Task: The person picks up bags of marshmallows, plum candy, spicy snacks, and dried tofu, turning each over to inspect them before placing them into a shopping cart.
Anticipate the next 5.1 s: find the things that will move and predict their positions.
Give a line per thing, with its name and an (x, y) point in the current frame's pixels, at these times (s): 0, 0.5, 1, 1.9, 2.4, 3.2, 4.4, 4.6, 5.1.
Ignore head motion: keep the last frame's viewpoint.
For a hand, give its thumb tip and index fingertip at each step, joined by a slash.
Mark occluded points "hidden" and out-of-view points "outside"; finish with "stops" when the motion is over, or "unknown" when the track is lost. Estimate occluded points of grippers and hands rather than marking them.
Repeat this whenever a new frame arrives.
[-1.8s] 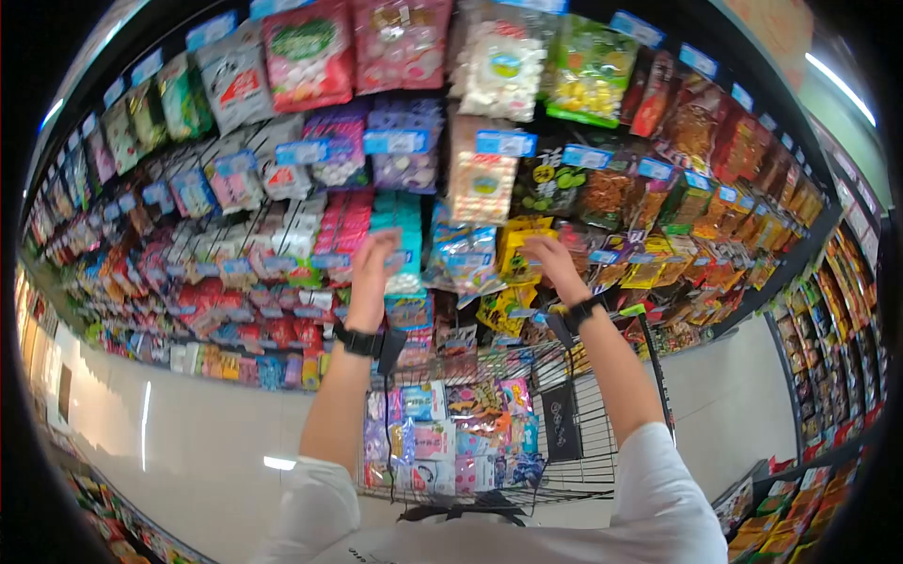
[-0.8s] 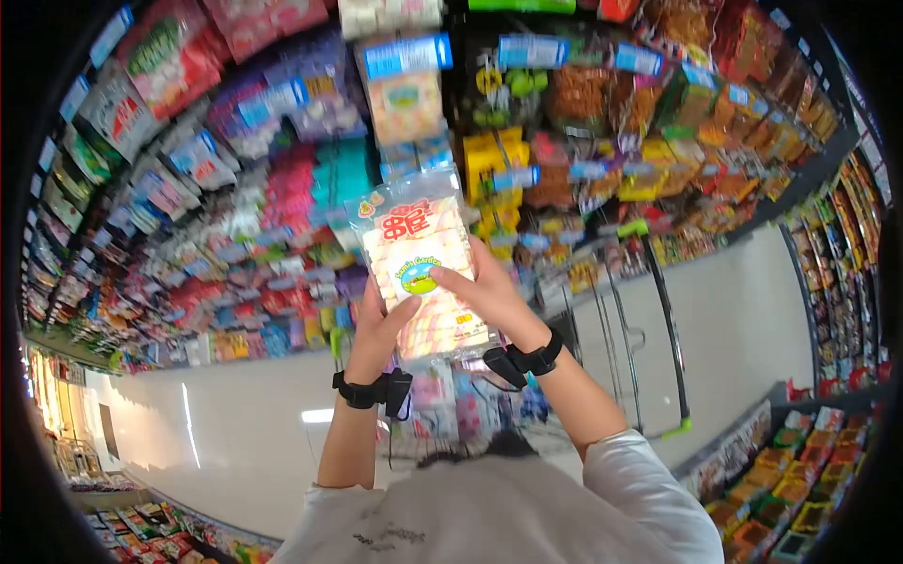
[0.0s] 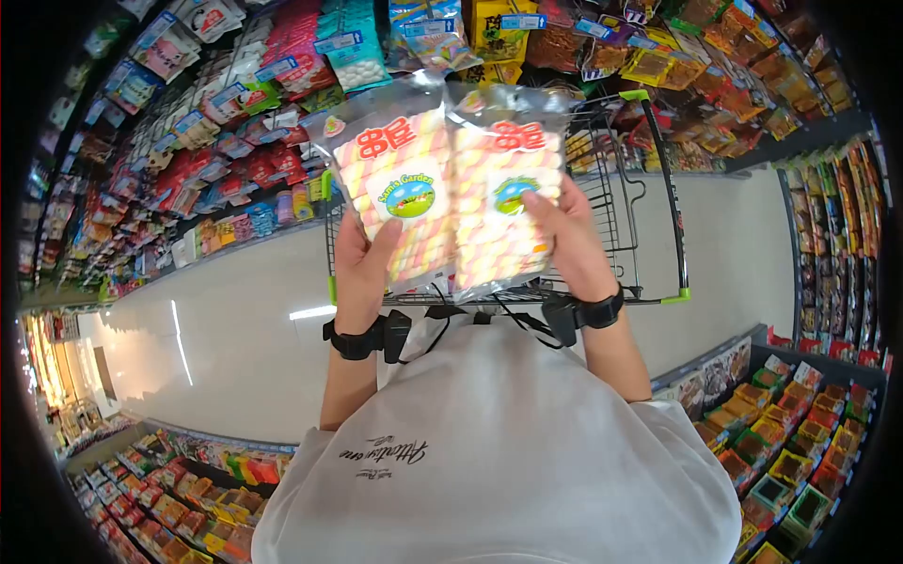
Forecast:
pink and yellow twisted marshmallow bag: (508, 195) (618, 248) (636, 257) (622, 234) (622, 263) (627, 266) (580, 280) (560, 300) (460, 283)
pink and yellow twisted marshmallow bag: (395, 190) (524, 261) (542, 279) (468, 272) (517, 282) (529, 263) (623, 254) (610, 251) (612, 240)
left hand: (395, 224)/(384, 190) (532, 275)/(512, 239) (543, 294)/(525, 249) (434, 301)/(451, 269) (489, 298)/(499, 270) (522, 292)/(506, 260) (551, 322)/(528, 270) (569, 322)/(551, 282) (454, 307)/(436, 282)
right hand: (529, 195)/(522, 170) (630, 254)/(612, 222) (656, 247)/(631, 228) (659, 214)/(630, 203) (650, 236)/(617, 221) (634, 266)/(601, 231) (625, 286)/(598, 242) (605, 282)/(580, 234) (632, 243)/(610, 213)

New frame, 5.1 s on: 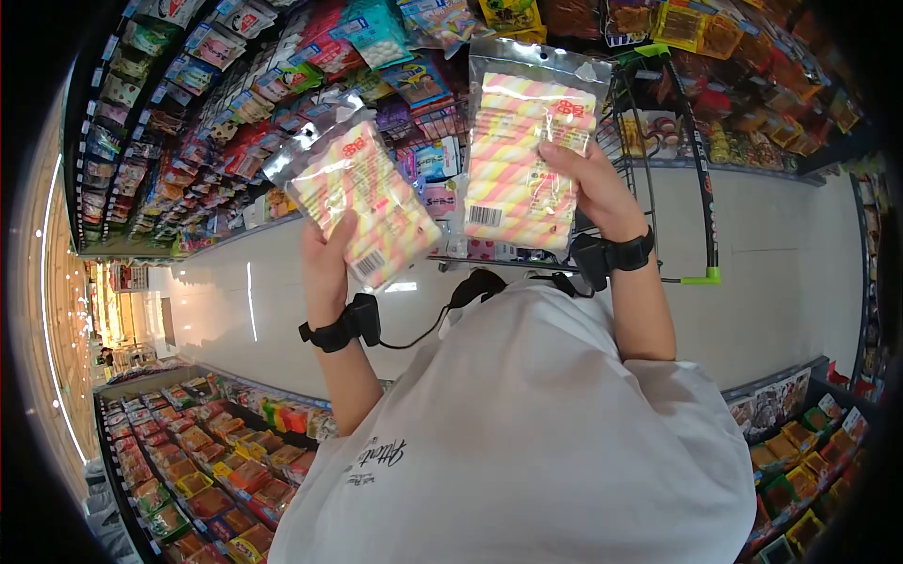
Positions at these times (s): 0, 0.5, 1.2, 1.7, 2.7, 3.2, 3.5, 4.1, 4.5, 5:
pink and yellow twisted marshmallow bag: (358, 195) (386, 201) (393, 217) (388, 199) (392, 165) (362, 157) (362, 157) (386, 181) hidden hidden
pink and yellow twisted marshmallow bag: (528, 152) (500, 174) (485, 188) (454, 206) (477, 166) (465, 164) (459, 169) (457, 190) (455, 207) (496, 188)
left hand: (349, 214)/(347, 196) (387, 226)/(387, 186) (378, 205)/(398, 197) (425, 219)/(425, 192) (367, 171)/(380, 159) (342, 170)/(351, 150) (341, 166)/(349, 150) (364, 192)/(372, 172) (373, 210)/(377, 192) (371, 185)/(371, 154)
right hand: (543, 150)/(531, 126) (495, 177)/(483, 145) (500, 168)/(477, 167) (466, 181)/(468, 176) (456, 159)/(458, 120) (414, 164)/(447, 117) (394, 167)/(409, 143) (404, 199)/(417, 170) (427, 159)/(410, 177) (446, 200)/(461, 173)

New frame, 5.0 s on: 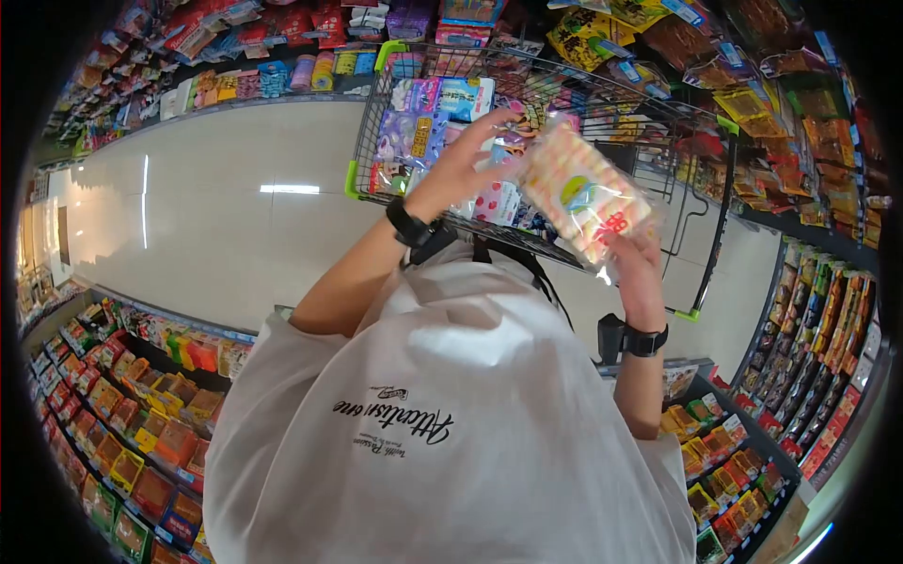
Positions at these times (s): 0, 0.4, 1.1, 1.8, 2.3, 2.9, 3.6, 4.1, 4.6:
pink and yellow twisted marshmallow bag: (586, 195) (439, 153) (409, 174) (426, 185) stops
black plum candy bag: hidden hidden hidden outside outside outside outside outside (741, 168)
left hand: (520, 172)/(529, 124) (407, 140)/(402, 144) (416, 172)/(398, 170) (438, 228)/(435, 220) (455, 240)/(452, 233) (543, 100)/(531, 96) unknown
right hand: (609, 238)/(617, 205) (477, 160)/(472, 154) (438, 196)/(437, 187) (573, 272)/(573, 261) (604, 278)/(598, 268) (724, 171)/(717, 156) outside unknown

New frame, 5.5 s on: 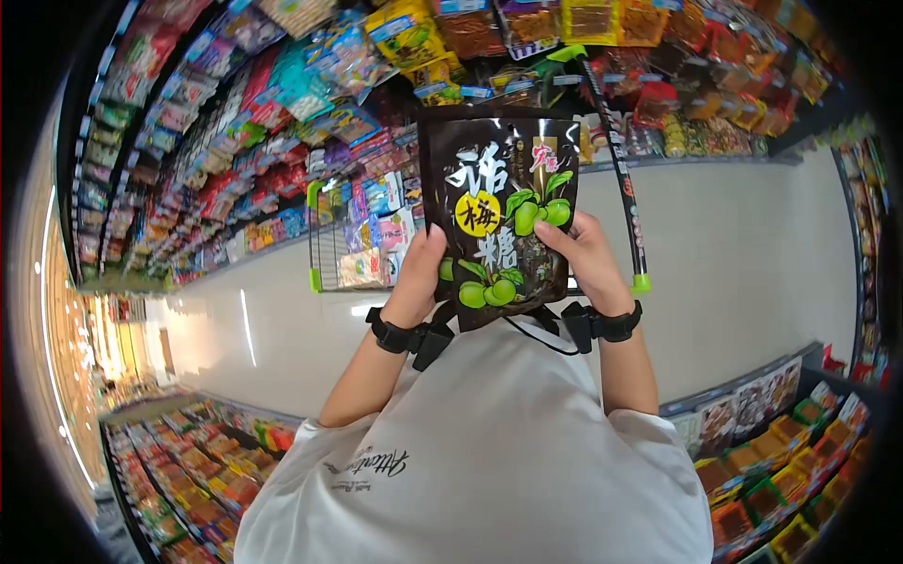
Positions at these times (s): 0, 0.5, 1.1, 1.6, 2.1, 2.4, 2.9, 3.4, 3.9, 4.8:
black plum candy bag: (499, 214) (595, 203) (472, 250) (502, 223) (514, 239) (526, 249) (478, 253) (422, 266) (428, 241) (351, 264)
black plum candy bag: hidden (449, 181) (373, 215) (357, 235) (394, 248) (400, 247) (377, 258) (335, 253) (445, 235) (428, 239)
left hand: (437, 223)/(464, 220) (395, 203)/(436, 197) (417, 274)/(425, 242) (343, 292)/(358, 263) (363, 268)/(386, 260) (374, 271)/(395, 257) (375, 289)/(392, 270) (381, 317)/(385, 273) (408, 262)/(424, 244) (379, 298)/(377, 267)
right hand: (539, 229)/(531, 219) (623, 230)/(616, 215) (504, 270)/(499, 228) (525, 245)/(522, 218) (551, 239)/(541, 221) (568, 249)/(556, 229) (509, 258)/(501, 239) (493, 266)/(450, 236) (455, 247)/(429, 245) (454, 253)/(456, 223)

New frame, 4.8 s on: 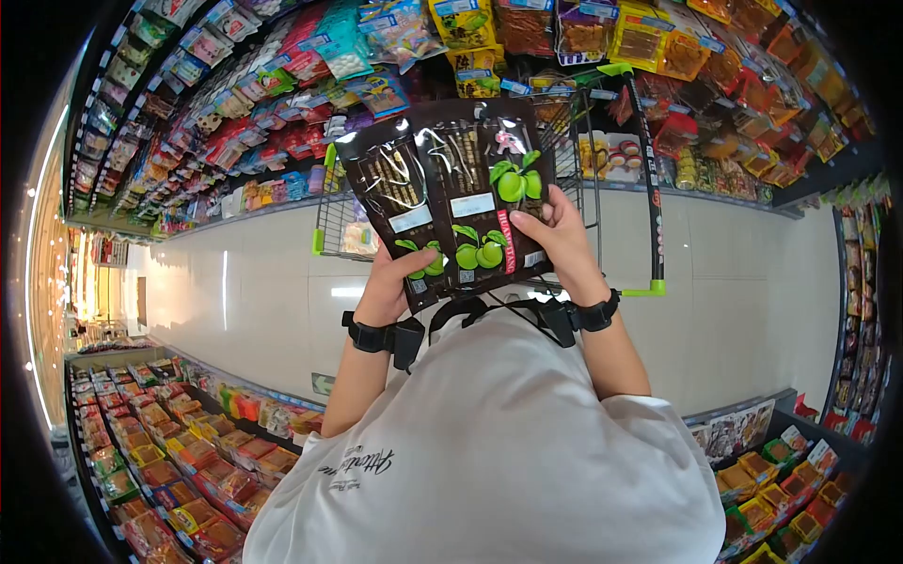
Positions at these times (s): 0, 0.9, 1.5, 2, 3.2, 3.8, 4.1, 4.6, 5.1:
black plum candy bag: (395, 209) (357, 228) (314, 204) (278, 168) (273, 182) (257, 178) (276, 180) (289, 190) (294, 193)
black plum candy bag: (490, 195) (476, 212) (398, 199) (359, 173) (350, 176) (385, 141) (361, 170) (348, 185) (340, 181)
left hand: (425, 247)/(424, 216) (398, 282)/(394, 242) (315, 222)/(337, 217) (311, 218)/(322, 188) (275, 199)/(288, 182) (250, 202)/(260, 188) (261, 207)/(272, 192) (272, 207)/(288, 193) (285, 218)/(293, 199)
right hand: (516, 212)/(519, 186) (491, 250)/(495, 216) (385, 210)/(405, 184) (337, 205)/(361, 170) (323, 197)/(334, 188) (355, 168)/(368, 160) (332, 184)/(338, 180) (312, 188)/(324, 190) (303, 206)/(311, 199)

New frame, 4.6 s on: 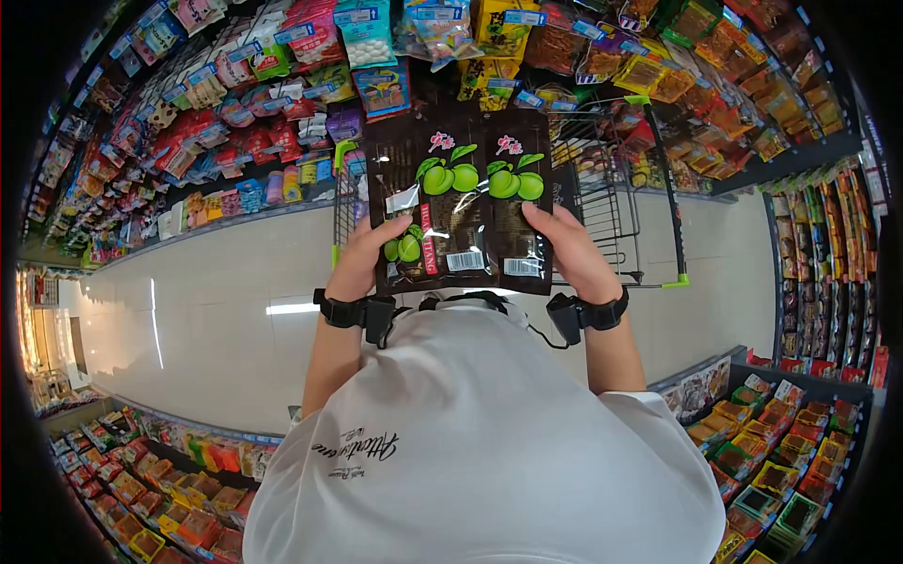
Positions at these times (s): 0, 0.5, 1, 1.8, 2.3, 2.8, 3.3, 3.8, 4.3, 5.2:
black plum candy bag: (427, 197) (417, 201) (420, 219) hidden hidden hidden hidden hidden hidden hidden
black plum candy bag: (518, 200) (501, 195) (494, 189) (526, 208) (501, 256) (513, 186) (513, 174) stops
clear and green bag of spicy strips: hidden hidden hidden hidden hidden hidden hidden outside outside (626, 33)
left hand: (405, 219)/(413, 200) (405, 235)/(406, 210) (425, 250)/(418, 220) (471, 249)/(467, 176) (478, 244)/(477, 243) (500, 177)/(488, 180) (501, 179)/(499, 181) (540, 88)/(542, 87) outside (644, 38)/(635, 33)
right hand: (528, 204)/(510, 205) (500, 223)/(482, 214) (473, 257)/(469, 228) (566, 227)/(558, 211) (545, 257)/(545, 254) (541, 184)/(544, 181) (537, 194)/(536, 192) (593, 158)/(587, 155) outside (657, 55)/(649, 52)

